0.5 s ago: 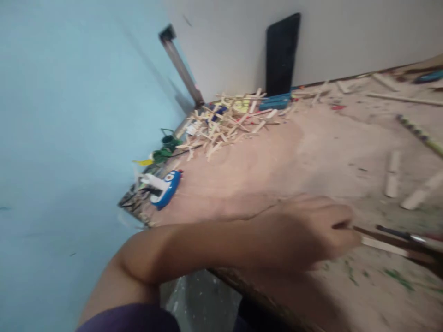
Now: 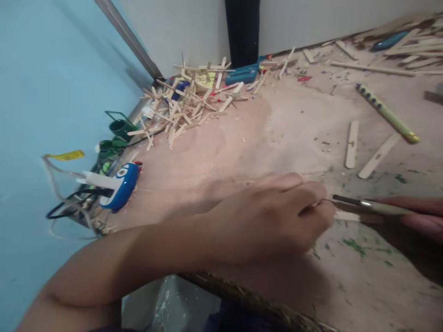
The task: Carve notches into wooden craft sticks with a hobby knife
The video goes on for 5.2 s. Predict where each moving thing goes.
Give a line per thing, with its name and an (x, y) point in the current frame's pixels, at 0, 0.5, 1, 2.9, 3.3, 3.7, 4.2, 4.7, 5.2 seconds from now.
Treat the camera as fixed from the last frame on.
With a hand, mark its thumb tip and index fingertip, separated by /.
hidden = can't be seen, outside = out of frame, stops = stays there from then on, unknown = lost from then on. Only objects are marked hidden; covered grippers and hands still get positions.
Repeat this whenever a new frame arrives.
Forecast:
hobby knife with pale handle: hidden (380, 218) (383, 228) (373, 237) (380, 236) (386, 235) (384, 240) (377, 236) (393, 216)
wooden craft stick: (346, 216) (335, 225) (336, 225) (329, 226) (327, 226) (333, 227) (333, 228) (329, 225) (333, 226)
left hand: (317, 213)/(322, 212) (306, 218)/(306, 229) (310, 222)/(310, 229) (296, 214)/(300, 233) (295, 214)/(298, 236) (297, 215)/(294, 238) (295, 215)/(295, 236) (295, 216)/(297, 236) (302, 219)/(302, 236)

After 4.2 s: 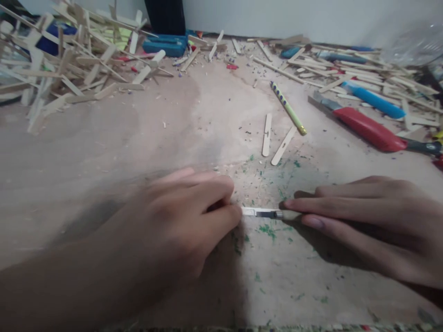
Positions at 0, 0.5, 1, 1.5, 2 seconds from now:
hobby knife with pale handle: (288, 215) (283, 212) (293, 191) (315, 182) hidden
left hand: (218, 207)/(222, 229) (218, 208)/(223, 229) (225, 210)/(228, 228) (226, 221)/(232, 233) (237, 205)/(232, 210)
right hand: (307, 217)/(276, 212) (306, 222)/(273, 217) (307, 201)/(285, 187) (329, 190)/(330, 189) unknown

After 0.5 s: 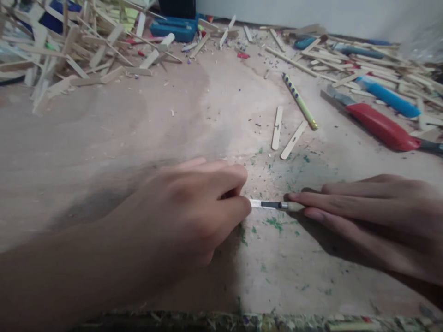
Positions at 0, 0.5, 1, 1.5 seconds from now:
hobby knife with pale handle: (293, 207) (304, 186) (329, 177) hidden
left hand: (227, 200)/(230, 221) (234, 201)/(235, 220) (235, 213)/(239, 225) (248, 197)/(241, 202)
right hand: (316, 217)/(282, 211) (318, 196)/(296, 182) (345, 185)/(344, 185) unknown

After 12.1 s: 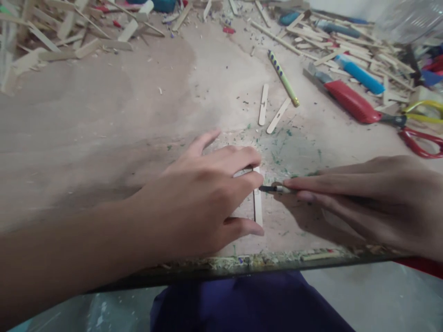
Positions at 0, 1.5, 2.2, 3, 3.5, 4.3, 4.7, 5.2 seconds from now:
hobby knife with pale handle: (284, 189) (284, 195) (287, 197) (289, 197) (279, 167) (273, 168) stops
wooden craft stick: (258, 196) (258, 196) (268, 198) (266, 196) (260, 173) (254, 172) stops
left hand: (261, 220)/(256, 186) (259, 215)/(256, 183) (236, 177)/(244, 183) (235, 196)/(234, 201) (231, 184)/(227, 197) (235, 180)/(229, 197) (237, 180)/(225, 203) (234, 182)/(226, 199)
right hand: (317, 197)/(280, 189) (301, 194)/(280, 202) (305, 197)/(283, 198) (303, 199)/(282, 201) (286, 168)/(266, 173) (283, 167)/(260, 169) (288, 166)/(265, 171) (288, 167)/(267, 176)

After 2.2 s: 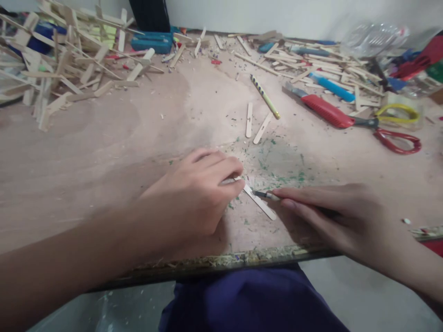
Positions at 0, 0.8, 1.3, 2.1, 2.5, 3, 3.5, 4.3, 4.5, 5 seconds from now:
hobby knife with pale handle: (274, 197) (275, 197) (264, 172) (260, 173) (260, 172) (258, 172) (258, 173) (262, 174) stops
wooden craft stick: (258, 199) (256, 198) (249, 178) (243, 177) (244, 177) (243, 178) stops
left hand: (229, 183)/(237, 188) (228, 200)/(230, 205) (224, 189)/(222, 201) (226, 186)/(224, 201) (228, 185)/(221, 206) (226, 188)/(222, 203) (223, 188)/(218, 207) (225, 190)/(227, 202) (226, 186)/(226, 201) (225, 187)/(223, 201)
right hand: (288, 196)/(271, 199) (286, 198)/(271, 201) (269, 172)/(255, 178) (267, 171)/(249, 175) (271, 170)/(254, 176) (270, 171)/(255, 180) (266, 174)/(254, 178) (266, 176)/(251, 175) stops

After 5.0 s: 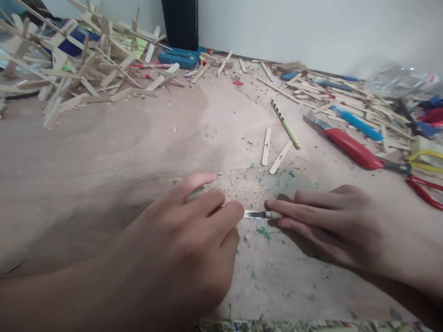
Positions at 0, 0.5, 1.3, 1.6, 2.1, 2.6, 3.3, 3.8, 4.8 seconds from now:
wooden craft stick: (249, 215) (252, 214) (251, 214) (249, 214) (249, 213) (249, 214) (248, 211) (251, 205) (244, 208)
left hand: (230, 224)/(225, 240) (234, 232)/(224, 247) (232, 220)/(228, 234) (232, 221)/(227, 237) (232, 224)/(223, 240) (227, 223)/(222, 241) (226, 227)/(219, 248) (233, 238)/(224, 255) (249, 232)/(242, 181)
right hand: (279, 218)/(262, 209) (279, 220)/(263, 209) (292, 217)/(267, 208) (294, 222)/(265, 210) (289, 220)/(263, 208) (289, 219)/(261, 209) (289, 220)/(262, 210) (284, 217)/(261, 208) (287, 220)/(258, 212)

